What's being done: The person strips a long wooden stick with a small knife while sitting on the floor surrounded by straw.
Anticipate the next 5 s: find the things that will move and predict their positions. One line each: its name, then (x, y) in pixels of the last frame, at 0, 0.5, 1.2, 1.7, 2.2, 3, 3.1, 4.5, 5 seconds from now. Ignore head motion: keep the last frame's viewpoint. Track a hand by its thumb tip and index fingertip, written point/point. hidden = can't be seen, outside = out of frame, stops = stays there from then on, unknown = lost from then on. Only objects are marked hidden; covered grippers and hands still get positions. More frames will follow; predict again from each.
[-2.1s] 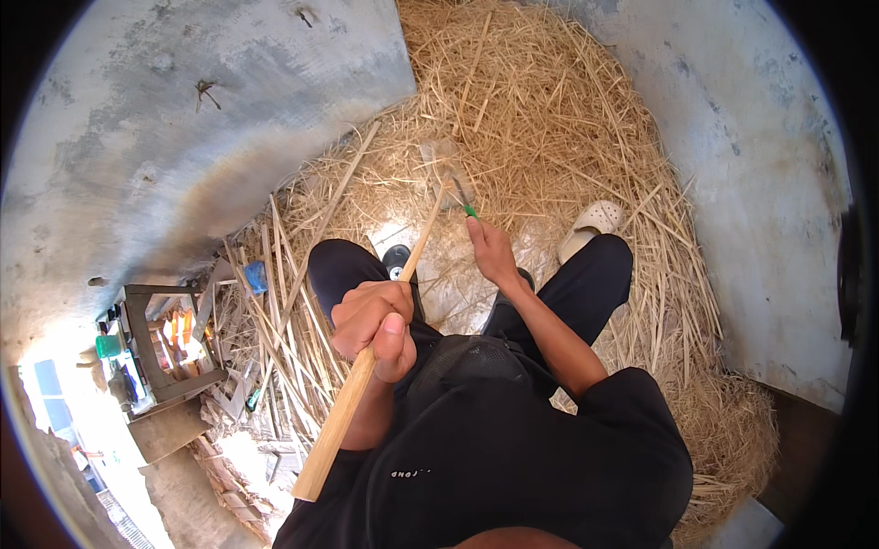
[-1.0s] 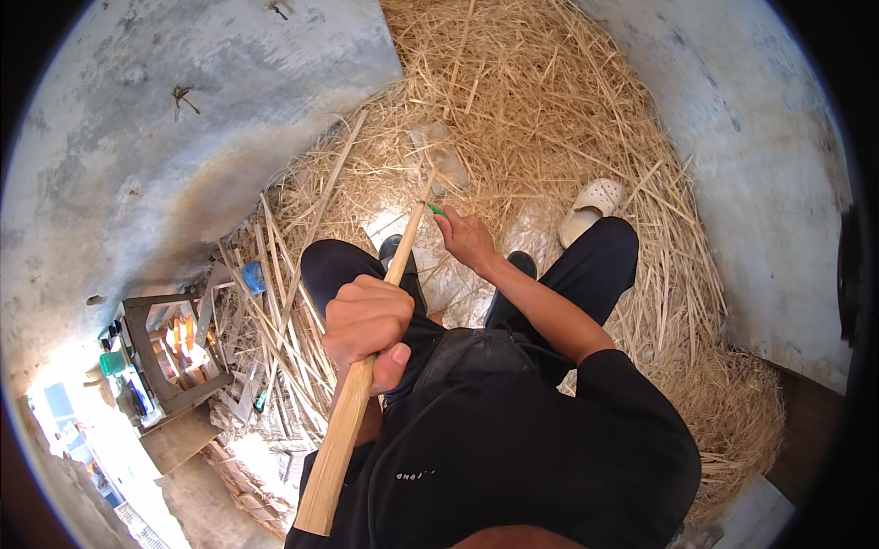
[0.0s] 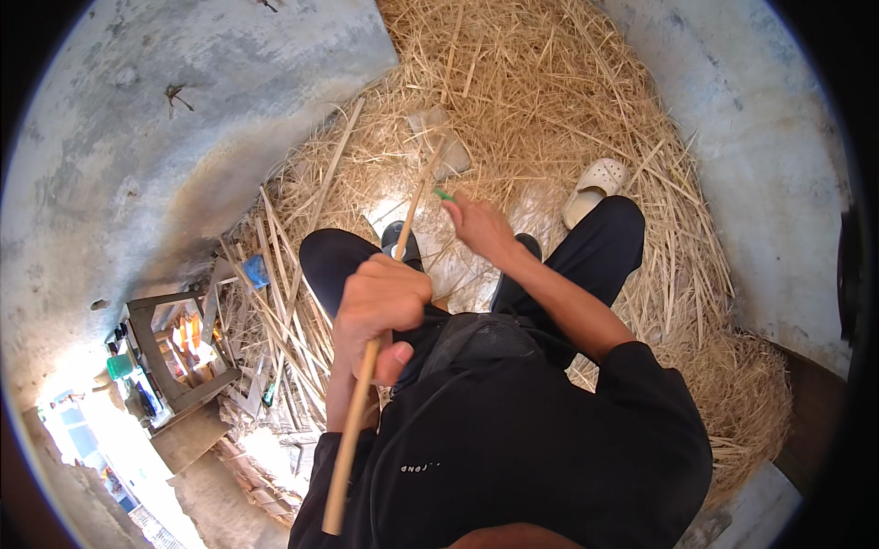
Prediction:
long wooden stick: (385, 295) (389, 277) (327, 297) (365, 285) (368, 294) (384, 273) (384, 272) (362, 289) (396, 301)
small green-handled knife: (442, 194) (430, 201) (481, 185) (432, 195) (499, 201) (455, 165) (449, 172) (441, 200) (456, 182)
left hand: (413, 357)/(396, 322) (413, 343)/(392, 317) (272, 377)/(289, 324) (319, 450)/(352, 350) (336, 449)/(347, 348) (402, 397)/(362, 349) (403, 397)/(364, 349) (390, 364)/(363, 343) (431, 370)/(394, 346)
right hand: (454, 206)/(465, 210) (444, 208)/(458, 216) (479, 185)/(489, 197) (449, 209)/(446, 194) (477, 199)/(483, 199) (465, 179)/(472, 187) (459, 181)/(468, 189) (446, 213)/(458, 218) (462, 197)/(469, 206)

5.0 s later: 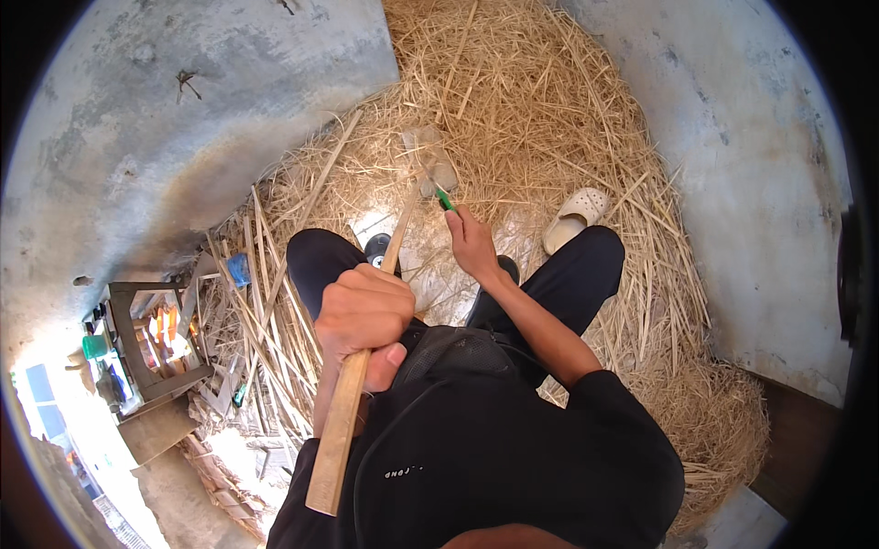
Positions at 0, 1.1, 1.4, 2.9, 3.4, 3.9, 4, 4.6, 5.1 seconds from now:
long wooden stick: (379, 291) (379, 271) (347, 259) (354, 231) (341, 229) (113, 289) (145, 312) hidden hidden
small green-handled knife: (444, 198) (442, 176) (426, 182) (438, 193) (472, 212) (463, 221) (463, 224) (477, 246) (471, 233)
long flat bamboo strip: (301, 224) (301, 224) (301, 224) (301, 224) (301, 224) (301, 224) (301, 224) (301, 224) (290, 205)
left hand: (407, 356)/(373, 336) (397, 349)/(365, 339) (356, 329)/(333, 326) (355, 280)/(335, 294) (317, 293)/(312, 306) (125, 284)/(133, 299) (182, 285)/(179, 297) (350, 343)/(334, 339) (312, 362)/(296, 357)
right hand: (447, 212)/(454, 222) (442, 181)/(456, 193) (432, 192)/(440, 208) (439, 207)/(447, 215) (471, 217)/(481, 225) (462, 228)/(474, 234) (464, 229)/(475, 236) (478, 253)/(488, 259) (472, 241)/(482, 249)

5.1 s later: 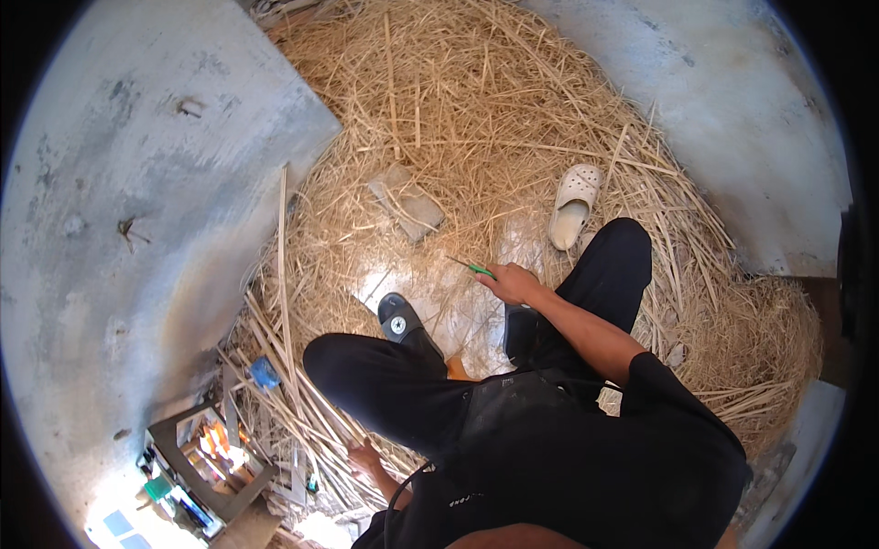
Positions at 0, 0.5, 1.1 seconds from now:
small green-handled knife: (475, 268) (473, 268) (493, 276)
long flat bamboo strip: (284, 302) (281, 319) (297, 304)
left hand: (368, 439)/(351, 439) (366, 455)/(349, 449) (396, 403)/(383, 399)
right hand: (479, 277)/(492, 278) (475, 277)/(489, 276) (496, 286)/(509, 287)

